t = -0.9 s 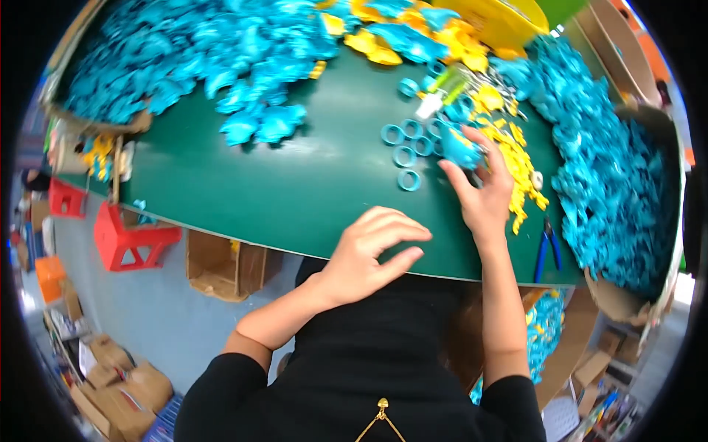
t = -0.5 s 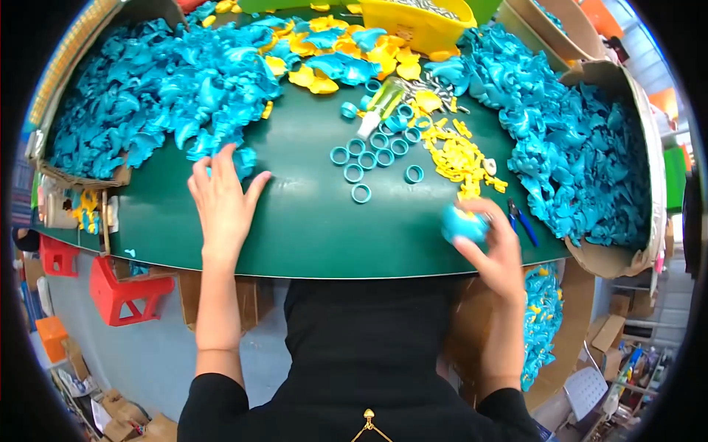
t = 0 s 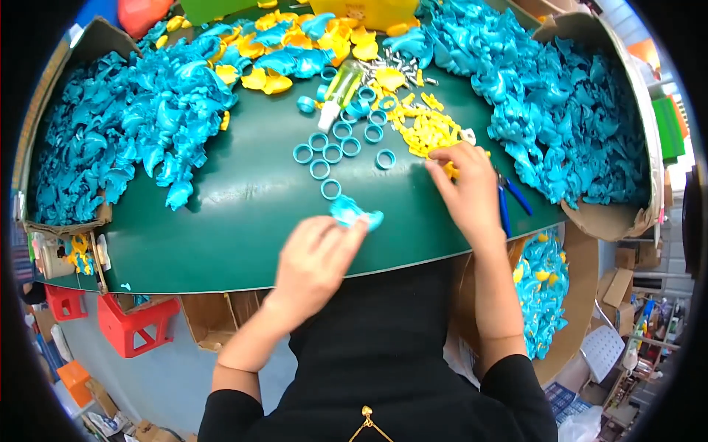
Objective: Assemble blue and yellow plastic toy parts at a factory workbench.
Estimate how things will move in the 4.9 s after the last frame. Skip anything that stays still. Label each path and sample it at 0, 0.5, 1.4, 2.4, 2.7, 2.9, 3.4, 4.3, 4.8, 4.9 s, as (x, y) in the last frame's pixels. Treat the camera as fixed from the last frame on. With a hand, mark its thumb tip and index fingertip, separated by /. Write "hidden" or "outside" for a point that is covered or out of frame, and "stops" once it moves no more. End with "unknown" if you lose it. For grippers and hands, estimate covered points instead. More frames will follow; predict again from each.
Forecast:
blue toy shell half: (354, 213) (367, 209) (351, 239) (359, 242) (359, 244) (360, 243) (357, 253) (345, 233) stops
small yellow teeth piece: (450, 169) (383, 208) (365, 245) (371, 247) (371, 248) (371, 246) (366, 254) (367, 259) stops
curved yellow shell piece: (389, 78) (389, 78) (389, 78) (389, 78) (389, 78) (389, 78) (389, 78) (356, 228) stops
left hand: (339, 243)/(354, 235) (363, 238)/(369, 226) (363, 267)/(348, 264) (364, 269)/(352, 262) (366, 270)/(350, 264) (365, 267)/(350, 261) (355, 267)/(343, 260) (352, 257)/(353, 249) stops
right hand: (431, 166)/(437, 159) (390, 216)/(392, 206) (409, 121)/(412, 116) (382, 228)/(379, 228) (378, 232)/(379, 232) (374, 228)/(377, 227) (431, 79)/(434, 76) (368, 231)/(365, 222) stops

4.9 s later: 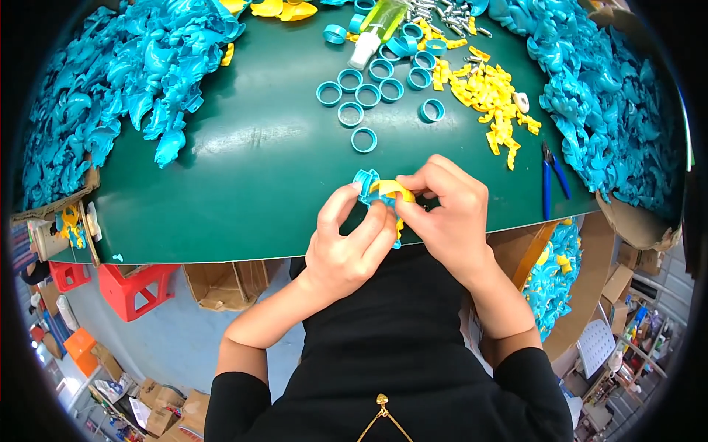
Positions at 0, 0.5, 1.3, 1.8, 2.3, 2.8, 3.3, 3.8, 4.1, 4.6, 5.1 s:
blue toy shell half: (375, 194) (378, 192) (433, 240) (419, 241) (414, 242) (373, 221) (385, 210) (402, 214) (401, 216) (409, 205) (464, 111)
small yellow teeth piece: (398, 229) (401, 218) (449, 225) (425, 215) (409, 218) (365, 197) (371, 190) (410, 206) (407, 210) (375, 222) (487, 106)
metal pin: hidden hidden (437, 195) (394, 205) (374, 224) (334, 208) (346, 214) (401, 240) (407, 240) (386, 211) (510, 113)
curved yellow shell piece: (392, 189) (391, 180) (408, 221) (391, 251) (390, 262) (353, 243) (379, 240) (411, 251) (442, 245) (429, 225) hidden
blue toy shell half: hidden hidden hidden (534, 99) (510, 119) (478, 145) (437, 178) (436, 219) (429, 222) (410, 241) (475, 129)
left hand: (378, 218)/(386, 213) (374, 213)/(385, 208) (391, 200)/(437, 204) (364, 212)/(412, 208) (368, 243)/(424, 192) (327, 228)/(379, 172) (355, 238)/(372, 159) (406, 259)/(398, 166) (417, 257)/(416, 170) (384, 242)/(384, 201) (405, 216)/(373, 148)
right hand: (404, 192)/(408, 183) (401, 181)/(406, 172) (537, 137)/(543, 115) (536, 129)/(543, 101) (520, 95)/(517, 80) (532, 81)/(525, 62) (444, 196)/(438, 157) (413, 257)/(431, 185) (408, 263)/(420, 195) (424, 257)/(439, 208) (460, 148)/(464, 95)

